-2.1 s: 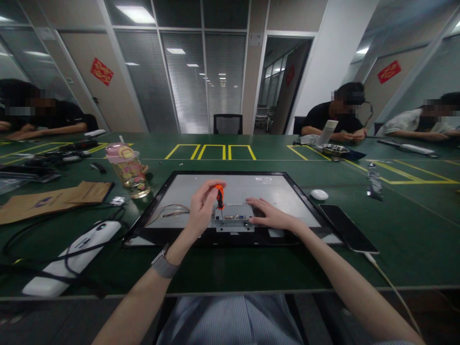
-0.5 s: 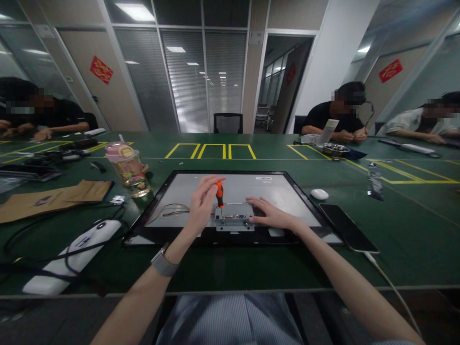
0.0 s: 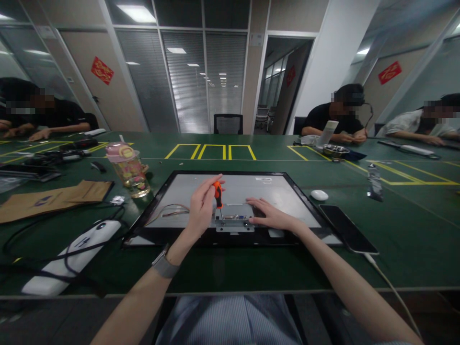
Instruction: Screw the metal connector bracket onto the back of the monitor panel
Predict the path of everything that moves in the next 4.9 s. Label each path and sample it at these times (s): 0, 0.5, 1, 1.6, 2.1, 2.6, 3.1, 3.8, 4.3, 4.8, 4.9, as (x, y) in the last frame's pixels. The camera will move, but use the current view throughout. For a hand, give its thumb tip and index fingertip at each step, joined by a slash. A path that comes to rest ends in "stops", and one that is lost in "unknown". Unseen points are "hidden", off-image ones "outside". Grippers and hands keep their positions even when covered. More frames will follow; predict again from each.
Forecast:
left hand: (214, 187)/(223, 177) (223, 191)/(226, 181) (214, 188)/(225, 182) (217, 187)/(224, 187) (214, 186)/(223, 180) (216, 186)/(226, 180) (212, 185)/(222, 183) (216, 187)/(219, 177) (216, 187)/(219, 178) (212, 186)/(221, 179) (215, 187)/(225, 183)

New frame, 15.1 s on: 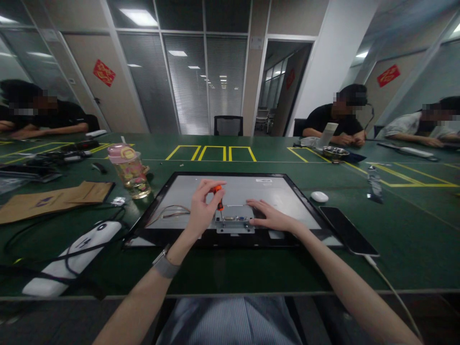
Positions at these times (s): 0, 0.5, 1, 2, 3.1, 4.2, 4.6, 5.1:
left hand: (222, 190)/(225, 184) (219, 189)/(223, 184) (215, 188)/(223, 182) (217, 189)/(224, 181) (213, 186)/(221, 178) (217, 187)/(221, 188) stops

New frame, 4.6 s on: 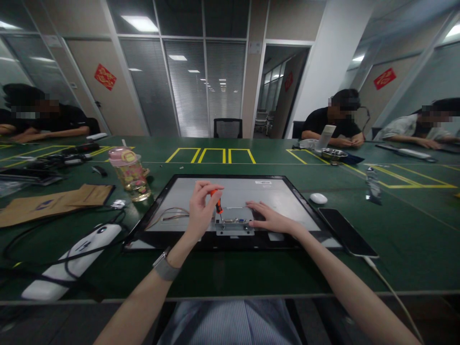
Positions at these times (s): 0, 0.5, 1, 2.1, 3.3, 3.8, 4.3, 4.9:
left hand: (218, 191)/(223, 189) (218, 190)/(221, 190) (220, 192)/(222, 190) (218, 190)/(222, 186) (213, 188)/(221, 181) (209, 184)/(218, 180) (221, 192)/(221, 189) (216, 188)/(218, 189)

